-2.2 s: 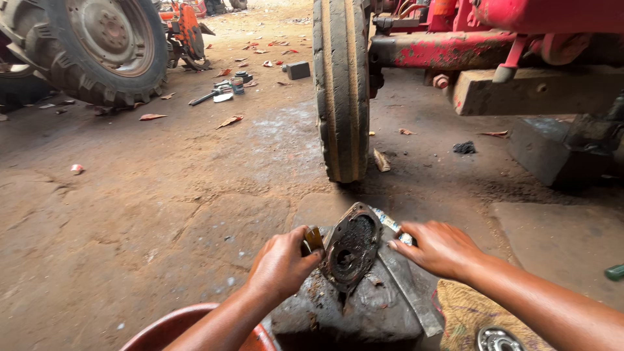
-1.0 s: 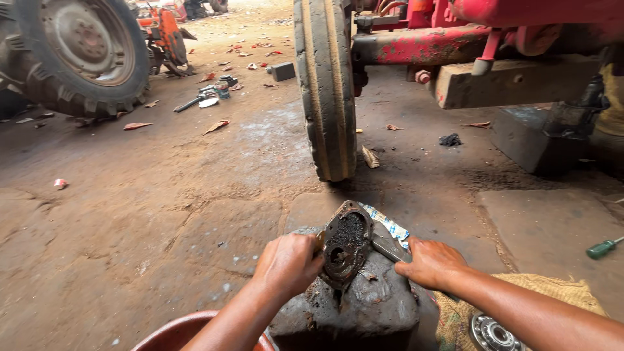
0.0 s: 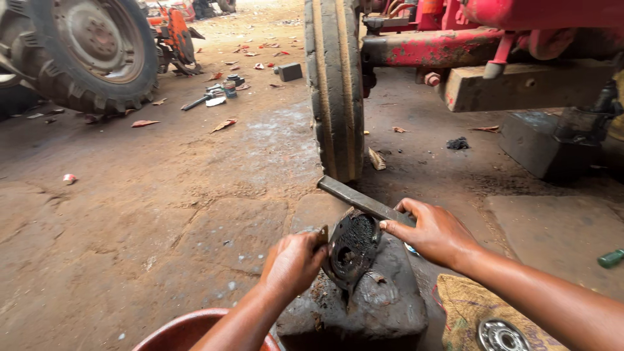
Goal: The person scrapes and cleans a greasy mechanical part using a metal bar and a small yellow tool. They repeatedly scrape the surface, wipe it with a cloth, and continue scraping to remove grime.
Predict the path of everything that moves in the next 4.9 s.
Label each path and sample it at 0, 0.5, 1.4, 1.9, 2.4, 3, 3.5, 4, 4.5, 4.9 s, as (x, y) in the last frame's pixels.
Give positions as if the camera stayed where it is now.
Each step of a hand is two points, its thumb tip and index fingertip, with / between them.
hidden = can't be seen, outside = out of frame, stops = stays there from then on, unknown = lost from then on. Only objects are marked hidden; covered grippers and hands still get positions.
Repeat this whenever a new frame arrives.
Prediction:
flat steel bar: (372, 207) (342, 221) (335, 222) (338, 230) (359, 213) (381, 207) (373, 206) (330, 248) (337, 255) (331, 259)
small yellow scraper blade: (322, 236) (319, 241) (319, 245) (305, 249) (310, 237) (308, 241) (306, 249) (312, 262) (304, 251) (298, 241)
left hand: (327, 248)/(324, 245) (323, 254)/(322, 249) (324, 261)/(321, 255) (314, 256)/(307, 261) (315, 246)/(307, 252) (314, 251)/(303, 258) (310, 261)/(303, 265) (313, 269)/(310, 269) (316, 273)/(312, 273) (314, 283)/(306, 285)
right hand: (379, 224)/(397, 215) (360, 243)/(376, 226) (353, 247)/(375, 240) (357, 249)/(372, 233) (374, 230)/(390, 215) (392, 224)/(410, 213) (385, 222)/(404, 212) (345, 265)/(357, 243) (357, 274)/(369, 257) (352, 279)/(363, 258)

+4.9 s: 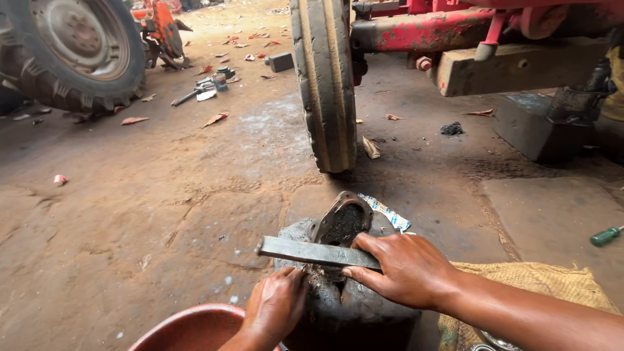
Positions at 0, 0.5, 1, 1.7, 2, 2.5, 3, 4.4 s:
flat steel bar: (323, 253) (347, 204) (387, 196) (314, 243) (317, 242) (316, 239) (313, 237) (305, 246)
small yellow scraper blade: (290, 237) (281, 225) (306, 232) (306, 245) (305, 250) (304, 259) hidden hidden
left hand: (308, 277)/(301, 280) (294, 227)/(290, 236) (310, 245)/(301, 248) (310, 260)/(311, 249) (311, 263)/(310, 256) (308, 269)/(304, 265) (306, 272)/(304, 264) (303, 275)/(300, 272)
right hand: (344, 272)/(355, 250) (365, 223)/(381, 207) (399, 214)/(418, 201) (329, 258)/(343, 240) (334, 259)/(346, 236) (336, 258)/(356, 251) (336, 263)/(350, 247) (332, 273)/(347, 258)

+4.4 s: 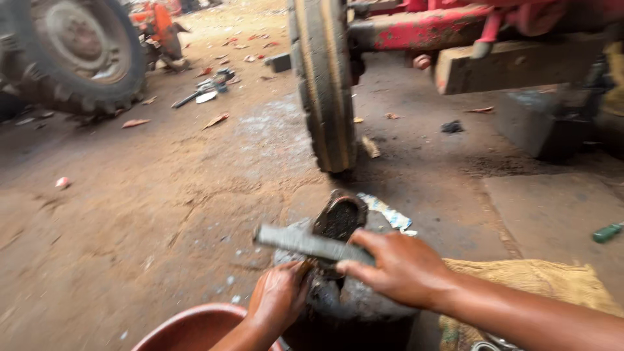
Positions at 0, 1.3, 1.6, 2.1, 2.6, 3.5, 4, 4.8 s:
flat steel bar: (317, 247) (325, 238) (326, 231) (327, 247) (329, 247) (393, 200) (426, 208) hidden
small yellow scraper blade: hidden (318, 256) (318, 252) hidden hidden (311, 246) (309, 238) (324, 240)
left hand: (314, 275)/(311, 272) (321, 263)/(315, 262) (323, 262)/(316, 263) (324, 265)/(323, 263) (327, 265)/(325, 261) (323, 250)/(310, 259) (313, 249)/(308, 247) (332, 245)/(319, 248)
right hand: (343, 273)/(358, 259) (348, 258)/(359, 238) (352, 255)/(366, 247) (352, 265)/(361, 254) (350, 268)/(357, 247) (410, 219)/(423, 214) (437, 223)/(456, 212) (424, 285)/(419, 275)

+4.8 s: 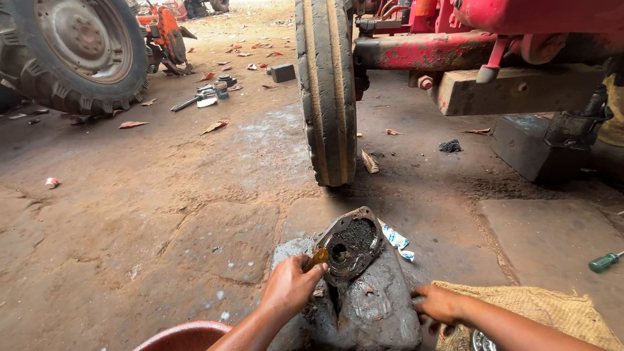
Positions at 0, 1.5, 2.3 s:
small yellow scraper blade: (316, 259) (371, 220) (386, 222)
left hand: (325, 266)/(310, 267) (325, 280)/(301, 283) (313, 249)/(304, 255)
right hand: (417, 307)/(412, 296) (379, 219)/(384, 225) (388, 220)/(395, 226)

